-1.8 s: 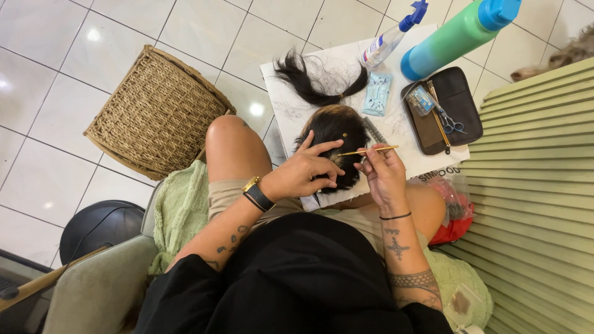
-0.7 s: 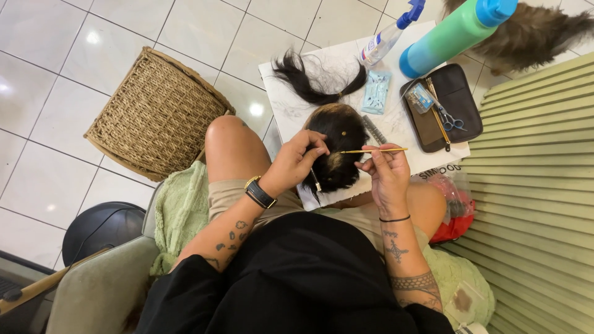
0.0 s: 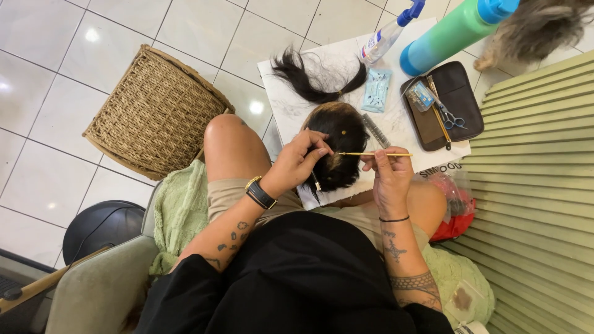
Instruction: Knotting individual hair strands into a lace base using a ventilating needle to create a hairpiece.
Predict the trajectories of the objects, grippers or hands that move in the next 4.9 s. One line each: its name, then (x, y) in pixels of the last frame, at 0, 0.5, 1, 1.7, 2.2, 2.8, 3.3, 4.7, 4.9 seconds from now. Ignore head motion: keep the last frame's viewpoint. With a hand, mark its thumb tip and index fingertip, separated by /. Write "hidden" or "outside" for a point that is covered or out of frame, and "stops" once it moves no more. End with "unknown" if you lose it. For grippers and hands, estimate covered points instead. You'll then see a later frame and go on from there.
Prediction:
gold ventilating needle: (378, 154) (424, 136) (377, 155) (376, 153) (370, 151) (370, 151) (372, 155) (414, 146) (392, 155)
left hand: (326, 150)/(323, 151) (329, 165)/(325, 163) (339, 184)/(331, 182) (339, 185)/(332, 183) (331, 166)/(328, 162) (320, 147)/(319, 148) (325, 149)/(323, 149) (339, 177)/(335, 175) (340, 183)/(333, 182)
right hand: (380, 150)/(384, 151) (429, 136)/(431, 139) (378, 155)/(384, 151) (378, 153)/(384, 151) (370, 152)/(374, 147) (371, 152)/(376, 149) (371, 155)/(378, 153) (416, 145)/(416, 149) (396, 154)/(396, 153)

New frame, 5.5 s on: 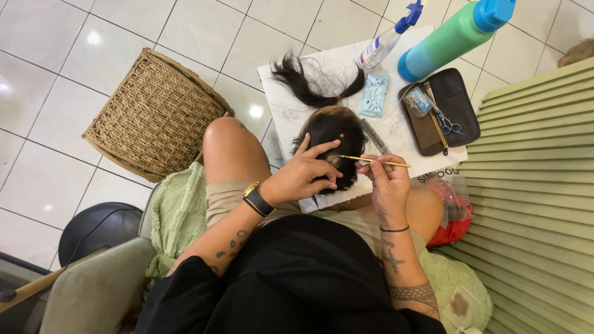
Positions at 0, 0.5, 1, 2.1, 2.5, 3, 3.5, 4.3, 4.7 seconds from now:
gold ventilating needle: (376, 161) (372, 154) (368, 155) (372, 160) (379, 160) (433, 155) (376, 162) (370, 157) (367, 156)
left hand: (339, 187)/(331, 185) (339, 186)/(332, 185) (329, 164)/(326, 161) (326, 152)/(325, 153) (328, 154)/(325, 154) (338, 180)/(334, 178) (338, 190)/(330, 187) (338, 191)/(330, 189) (326, 160)/(323, 158)
right hand: (376, 161)/(382, 160) (373, 155)/(376, 151) (366, 155)/(370, 150) (369, 160)/(376, 158) (379, 157)/(384, 158) (437, 152)/(437, 158) (374, 162)/(379, 159) (369, 157)/(372, 154) (367, 155)/(370, 152)

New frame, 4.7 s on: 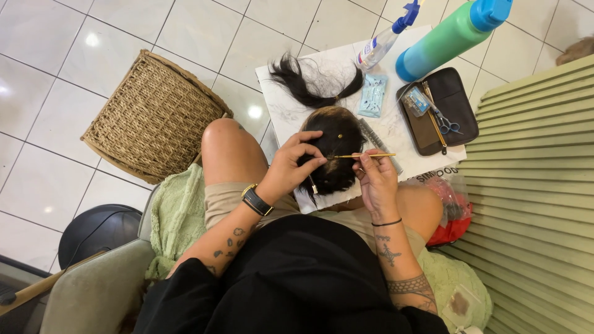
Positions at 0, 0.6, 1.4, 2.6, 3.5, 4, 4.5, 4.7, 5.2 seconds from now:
gold ventilating needle: (365, 156) (368, 157) (378, 158) (378, 161) (371, 153) (369, 152) (370, 151) (368, 151) (365, 149)
left hand: (324, 161)/(321, 158) (319, 150)/(318, 151) (323, 152)/(320, 154) (337, 184)/(330, 183) (337, 189)/(330, 186) (332, 189)/(329, 189) (334, 190)/(338, 187) (332, 175)/(331, 171) (327, 159)/(324, 155)
right hand: (365, 155)/(368, 151) (366, 157)/(371, 153) (377, 154)/(381, 156) (379, 159)/(382, 158) (370, 153)/(372, 151) (365, 151)/(367, 151) (369, 149)/(371, 148) (370, 151)/(376, 149) (364, 150)/(368, 144)

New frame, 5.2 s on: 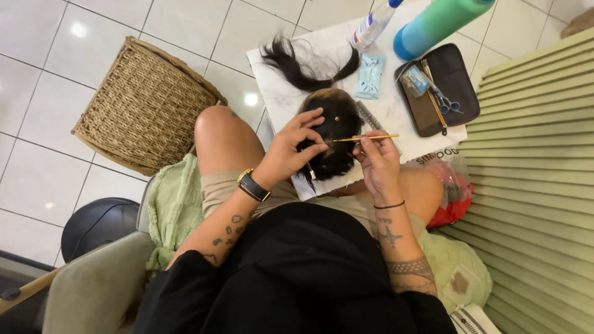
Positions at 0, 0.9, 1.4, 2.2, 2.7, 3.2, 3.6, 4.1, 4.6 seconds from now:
gold ventilating needle: (366, 138) (373, 149) (379, 149) (379, 153) (441, 135) (372, 153) (419, 156) (379, 154) (379, 151)
left hand: (326, 148)/(323, 144) (322, 142)/(322, 143) (328, 146)/(326, 146) (331, 147)/(328, 147) (333, 151)/(330, 152) (368, 128)/(364, 129) (343, 175)/(338, 174) (341, 183)/(334, 182) (340, 184)/(333, 182)
right hand: (365, 140)/(369, 133) (372, 150)/(376, 146) (376, 150)/(382, 146) (380, 149)/(384, 151) (440, 126)/(442, 135) (373, 150)/(371, 151) (414, 150)/(418, 152) (374, 153)/(382, 151) (372, 151)/(379, 150)

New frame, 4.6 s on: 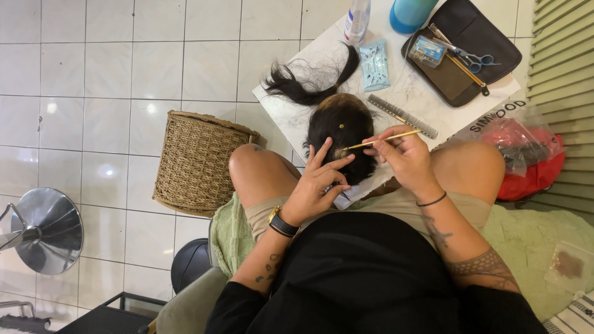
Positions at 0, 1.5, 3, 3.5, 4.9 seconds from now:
left hand: (352, 186)/(345, 187) (323, 154)/(322, 156) (351, 182)/(345, 181) (349, 182)/(345, 182) (320, 151)/(320, 154)

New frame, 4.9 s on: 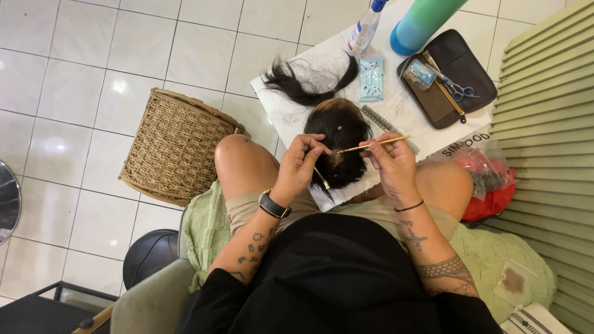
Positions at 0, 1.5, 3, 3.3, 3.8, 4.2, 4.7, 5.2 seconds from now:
gold ventilating needle: (374, 144) (377, 144) (374, 143) (380, 141) (421, 125) (376, 146) (376, 149) (371, 141)
left hand: (319, 147)/(319, 150) (346, 179)/(340, 177) (318, 144)/(318, 146) (320, 147)/(318, 149) (343, 181)/(337, 180) (346, 180)/(339, 179) (346, 183)/(340, 180) (340, 173)/(337, 173)
right hand: (373, 143)/(380, 141) (374, 144)/(381, 142) (373, 142)/(380, 141) (378, 137)/(387, 138) (425, 123)/(425, 128) (378, 146)/(383, 142) (374, 148)/(381, 146) (369, 141)/(373, 138)

